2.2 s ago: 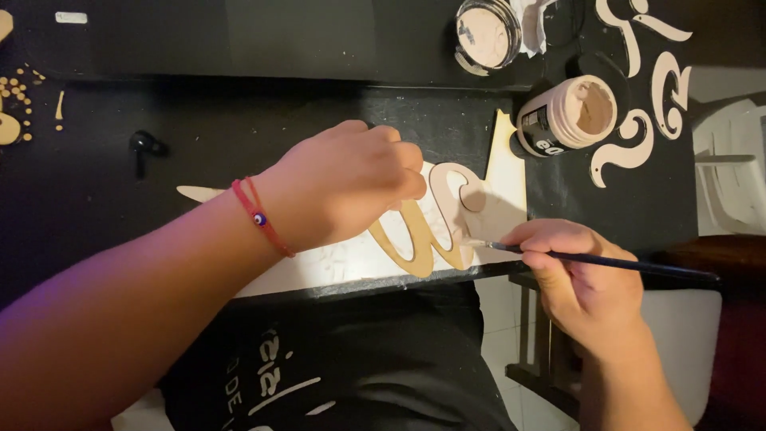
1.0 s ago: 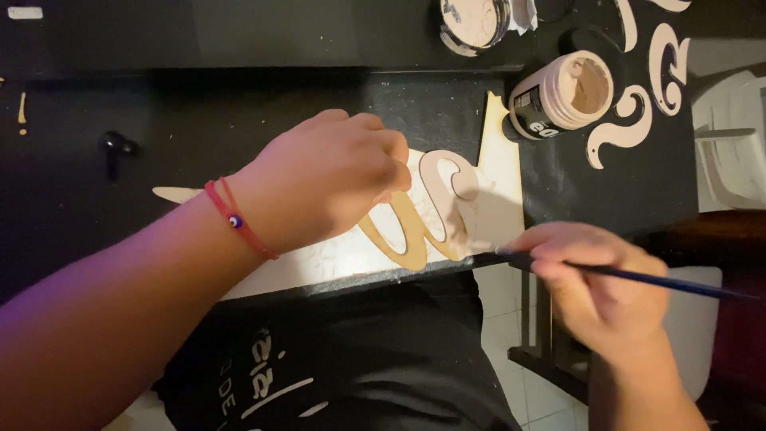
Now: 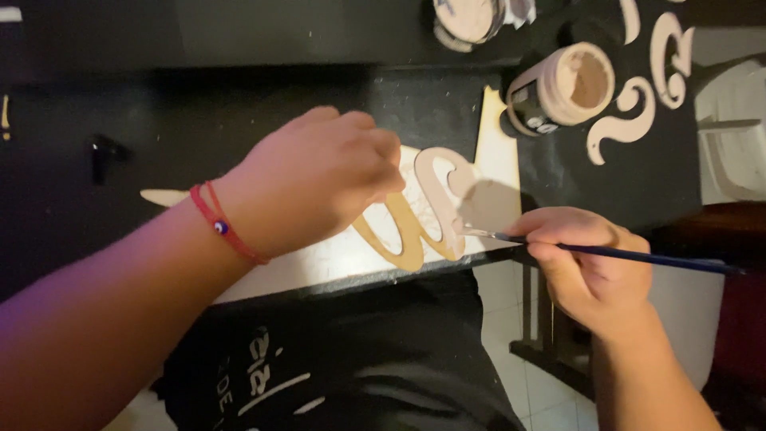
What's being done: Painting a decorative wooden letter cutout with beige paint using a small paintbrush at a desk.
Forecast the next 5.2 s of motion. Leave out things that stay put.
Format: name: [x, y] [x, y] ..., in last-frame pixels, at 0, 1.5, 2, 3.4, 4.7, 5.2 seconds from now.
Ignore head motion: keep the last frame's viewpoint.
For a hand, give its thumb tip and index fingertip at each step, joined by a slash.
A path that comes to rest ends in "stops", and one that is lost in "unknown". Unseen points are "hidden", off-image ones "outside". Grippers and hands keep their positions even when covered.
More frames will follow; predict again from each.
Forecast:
small black-handled paintbrush: [598, 251] [597, 255] [569, 282] [598, 274] [576, 275] [591, 298]
left hand: [356, 186]/[362, 205] [357, 181]/[379, 200] [352, 179]/[376, 199] [363, 181]/[384, 198] [356, 183]/[374, 202] [351, 181]/[370, 203]
right hand: [535, 241]/[533, 237] [575, 243]/[576, 254] [555, 277]/[563, 279] [568, 270]/[569, 269] [542, 266]/[554, 265] [546, 288]/[557, 284]

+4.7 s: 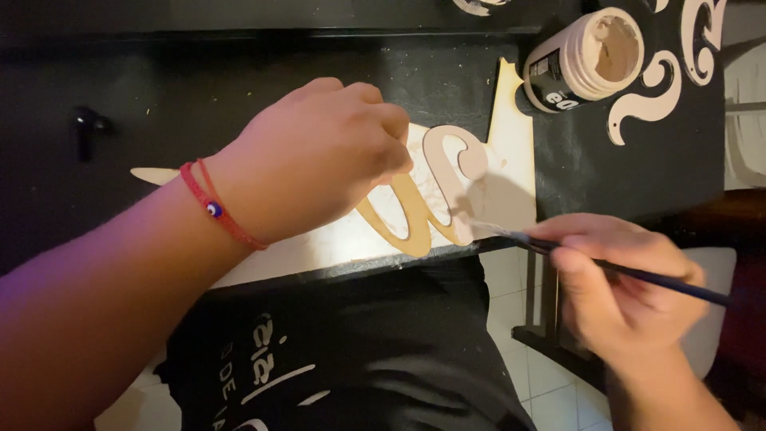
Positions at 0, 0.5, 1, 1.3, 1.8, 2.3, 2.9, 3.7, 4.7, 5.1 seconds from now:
small black-handled paintbrush: [596, 262] [611, 287] [604, 294] [589, 303] [591, 289] [587, 274] [579, 288] [616, 240] [676, 235] [638, 200]
large cursive wooden letter cutout: [409, 195] [408, 196] [409, 196] [408, 196] [408, 197] [407, 195] [409, 194] [409, 194] [393, 195] [409, 182]
left hand: [359, 162]/[378, 183] [353, 159]/[374, 183] [353, 161]/[377, 182] [355, 160]/[375, 183] [356, 161]/[369, 187] [359, 162]/[361, 185] [357, 161]/[370, 183] [357, 155]/[392, 174] [387, 182]/[358, 184] [384, 169]/[389, 168]
right hand: [559, 252]/[572, 251] [562, 275]/[574, 271] [574, 286]/[585, 282] [544, 282]/[548, 287] [556, 274]/[567, 273] [547, 260]/[561, 261] [523, 268]/[538, 269] [589, 234]/[596, 228] [689, 231]/[692, 230] [677, 214]/[703, 192]

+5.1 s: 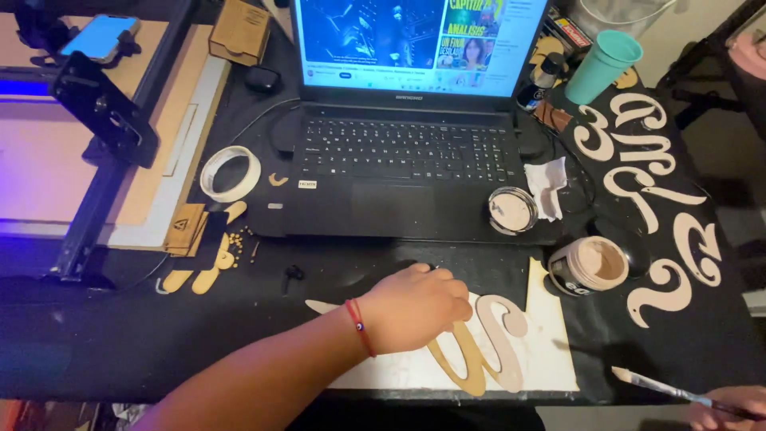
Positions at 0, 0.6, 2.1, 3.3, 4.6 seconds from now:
small black-handled paintbrush: [706, 402] [750, 355] [732, 297] [709, 358] [568, 348]
large cursive wooden letter cutout: [464, 339] [466, 345] [466, 348] [465, 353] [449, 351]
left hand: [448, 327]/[451, 327] [452, 363]/[444, 345] [444, 399]/[444, 363] [444, 396]/[437, 365] [434, 395]/[425, 378]
right hand: [757, 426]/outside [755, 365]/[764, 358] [717, 280]/[717, 292] [696, 346]/[701, 349] [549, 339]/[557, 340]

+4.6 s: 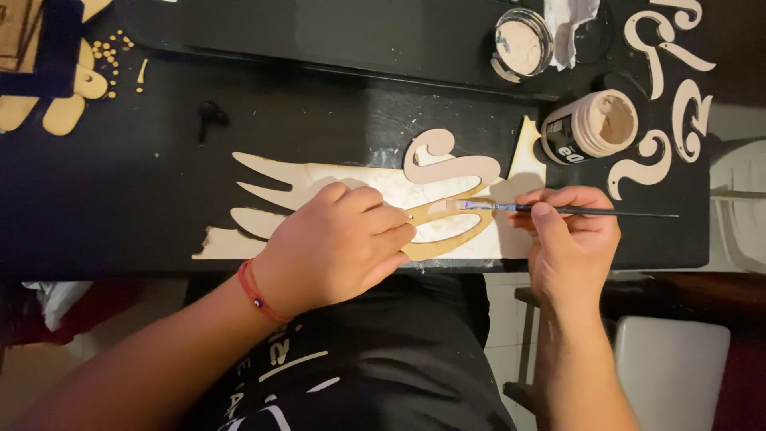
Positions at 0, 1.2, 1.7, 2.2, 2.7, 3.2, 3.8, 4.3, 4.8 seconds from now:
small black-handled paintbrush: [560, 210] [635, 230] [588, 232] [588, 221] [591, 220] [594, 216] [619, 214] [619, 215] [607, 215]
right hand: [540, 201]/[550, 202] [591, 216]/[608, 223] [547, 214]/[564, 222] [560, 201]/[572, 213] [555, 203]/[570, 210] [556, 199]/[569, 207] [576, 197]/[592, 205] [575, 196]/[592, 204] [569, 197]/[587, 206]

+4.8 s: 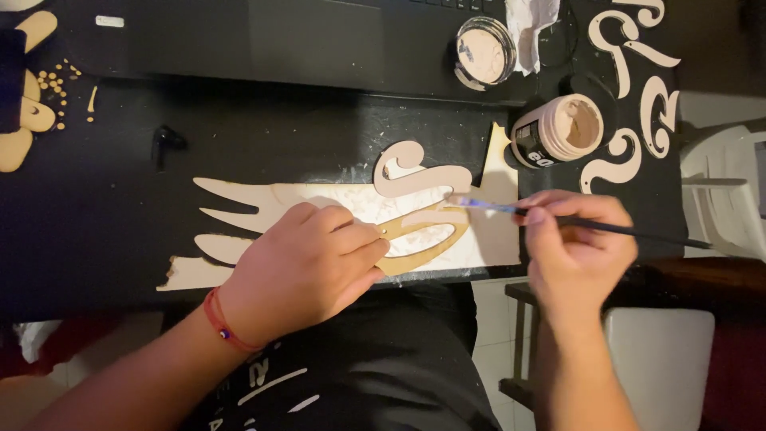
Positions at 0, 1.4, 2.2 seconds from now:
small black-handled paintbrush: [574, 223] [573, 224] [548, 263]
right hand: [537, 205]/[555, 214] [536, 208]/[550, 217] [506, 234]/[516, 239]

